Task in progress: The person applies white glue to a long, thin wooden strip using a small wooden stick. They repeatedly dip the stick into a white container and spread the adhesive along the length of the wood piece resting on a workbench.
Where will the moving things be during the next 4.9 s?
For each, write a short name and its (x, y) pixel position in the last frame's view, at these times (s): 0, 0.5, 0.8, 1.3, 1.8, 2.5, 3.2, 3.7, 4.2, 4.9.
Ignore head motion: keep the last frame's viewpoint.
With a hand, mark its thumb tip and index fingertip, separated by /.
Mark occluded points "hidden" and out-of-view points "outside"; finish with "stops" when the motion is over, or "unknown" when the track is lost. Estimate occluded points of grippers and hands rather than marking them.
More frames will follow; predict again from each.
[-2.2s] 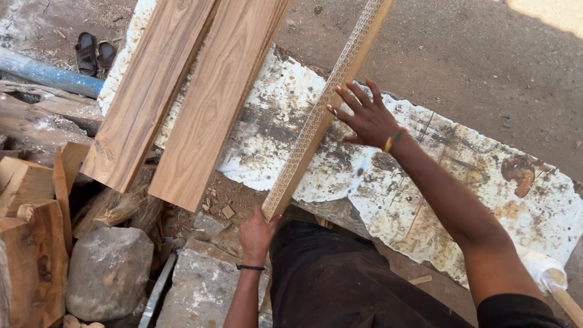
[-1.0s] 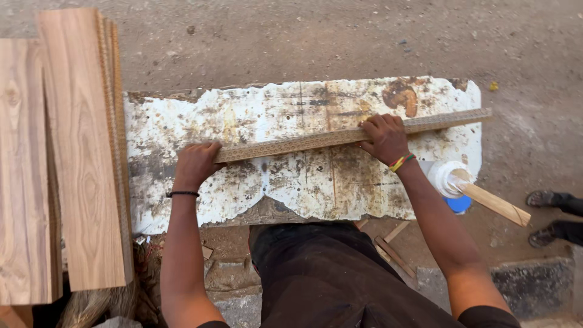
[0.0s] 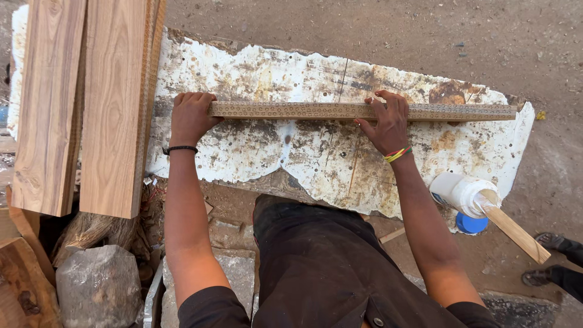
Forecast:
small wooden glue stick: (513, 230) (513, 230) (513, 230) (513, 230) (487, 255) (503, 243) (482, 212) (481, 211) (479, 211) (481, 246)
white plastic glue jar: (463, 194) (463, 194) (463, 194) (463, 194) (463, 194) (463, 194) (463, 194) (481, 198) (453, 200) (487, 206)
left hand: (224, 120)/(213, 99) (220, 123)/(205, 104) (222, 119)/(204, 101) (286, 126)/(281, 90) (347, 131)/(342, 109) (351, 132)/(342, 111) (350, 129)/(336, 112) (350, 127)/(337, 109) (352, 125)/(334, 112) (343, 126)/(323, 111)
right hand: (358, 120)/(370, 103) (298, 199)/(301, 174) (270, 224)/(263, 206) (438, 210)/(464, 192) (497, 254)/(507, 251) (515, 261)/(520, 251) (496, 223)/(490, 216) (501, 218)/(500, 220) (496, 221)/(498, 218) (485, 270)/(496, 264)

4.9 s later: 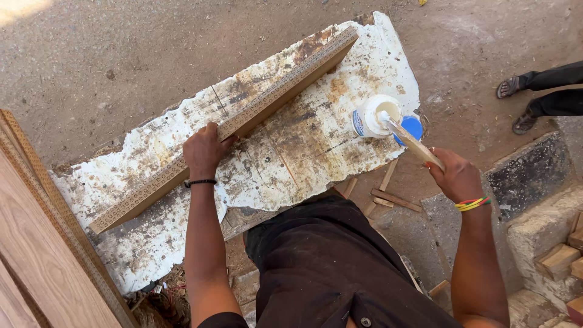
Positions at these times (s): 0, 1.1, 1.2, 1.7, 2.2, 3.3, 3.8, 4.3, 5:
long wooden strip with patterned edge: (230, 132) (241, 143) (244, 148) (234, 174) (237, 174) (237, 175) (237, 177) (234, 184) (220, 202)
small wooden glue stick: (414, 145) (399, 154) (393, 154) (372, 114) (324, 88) (307, 121) (326, 112) (341, 83) (304, 90)
left hand: (238, 139)/(213, 141) (248, 154)/(224, 157) (249, 160)/(226, 164) (243, 185)/(218, 183) (248, 182)/(224, 182) (249, 181)/(224, 181) (248, 182)/(221, 178) (251, 186)/(227, 185) (234, 204)/(214, 213)
right hand: (428, 162)/(434, 150) (404, 169)/(397, 159) (398, 168)/(391, 162) (374, 140)/(374, 124) (337, 108)/(335, 91) (331, 139)/(326, 121) (345, 119)/(336, 119) (359, 105)/(360, 92) (335, 106)/(326, 92)

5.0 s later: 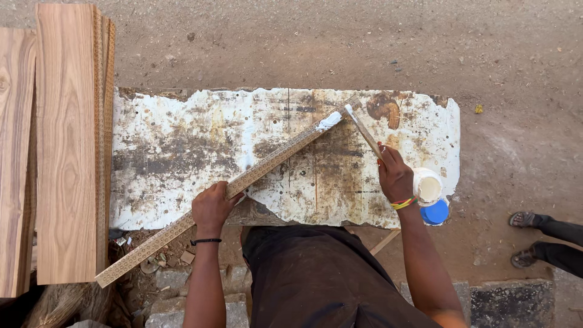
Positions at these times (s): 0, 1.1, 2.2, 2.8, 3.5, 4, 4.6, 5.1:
small wooden glue stick: (365, 133) (360, 141) (343, 149) (377, 117) (355, 134) (370, 112) (393, 108) (373, 122)
right hand: (381, 160)/(380, 145) (367, 165)/(371, 147) (353, 177)/(353, 160) (381, 146)/(384, 129) (364, 157)/(363, 142) (379, 139)/(381, 124) (395, 139)/(400, 125) (381, 148)/(382, 136)

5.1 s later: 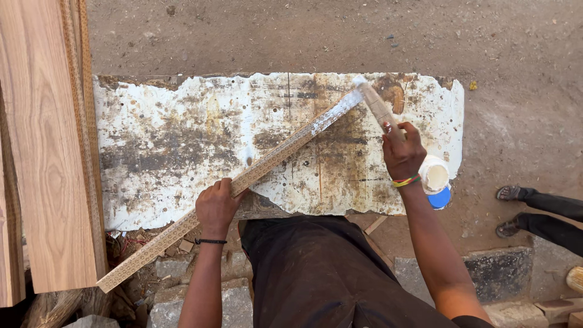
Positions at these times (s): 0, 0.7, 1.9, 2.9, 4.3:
long wooden strip with patterned edge: (237, 186) (237, 186) (241, 183) (247, 181) (248, 179)
small wooden glue stick: (378, 109) (402, 95) (361, 129) (341, 158) (376, 160)
right hand: (386, 137)/(388, 125) (403, 128)/(410, 112) (372, 154)/(374, 139) (347, 184)/(350, 171) (388, 172)/(387, 168)

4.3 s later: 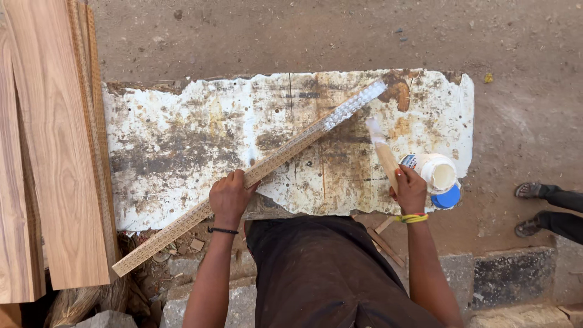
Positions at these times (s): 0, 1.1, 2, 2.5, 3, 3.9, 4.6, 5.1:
small wooden glue stick: (384, 155) (378, 142) (370, 151) (380, 139) (377, 147) (417, 108) (406, 98) (346, 152)
right hand: (397, 167)/(396, 164) (384, 172)/(387, 157) (381, 182)/(377, 166) (394, 162)/(387, 152) (386, 176)/(382, 164) (429, 136)/(422, 123) (415, 132)/(414, 113) (366, 181)/(358, 167)

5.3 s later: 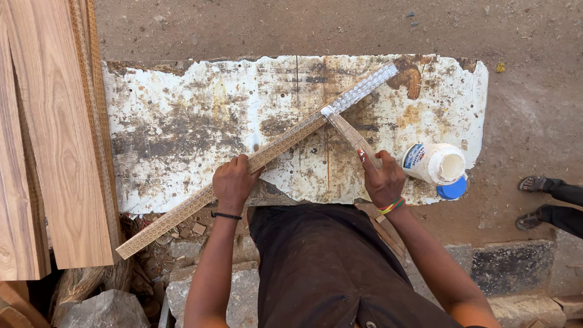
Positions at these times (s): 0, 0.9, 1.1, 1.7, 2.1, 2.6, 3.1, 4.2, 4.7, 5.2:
small wooden glue stick: (351, 137) (366, 117) (347, 135) (352, 159) (459, 166) (420, 210) (464, 215) (462, 183) (451, 198) (458, 181)
left hand: (265, 169)/(244, 168) (264, 168)/(244, 166) (263, 167)/(242, 167) (264, 167)/(243, 166) (260, 167)/(240, 164) (252, 171)/(240, 150) (251, 163)/(241, 156) (258, 166)/(241, 161) stops
right hand: (371, 165)/(361, 151) (376, 142)/(381, 128) (368, 150)/(362, 150) (377, 167)/(377, 176) (472, 189)/(481, 188) (431, 242)/(438, 239) (468, 240)/(476, 238) (477, 194)/(479, 187) (468, 216)/(461, 212) (443, 204)/(428, 201)

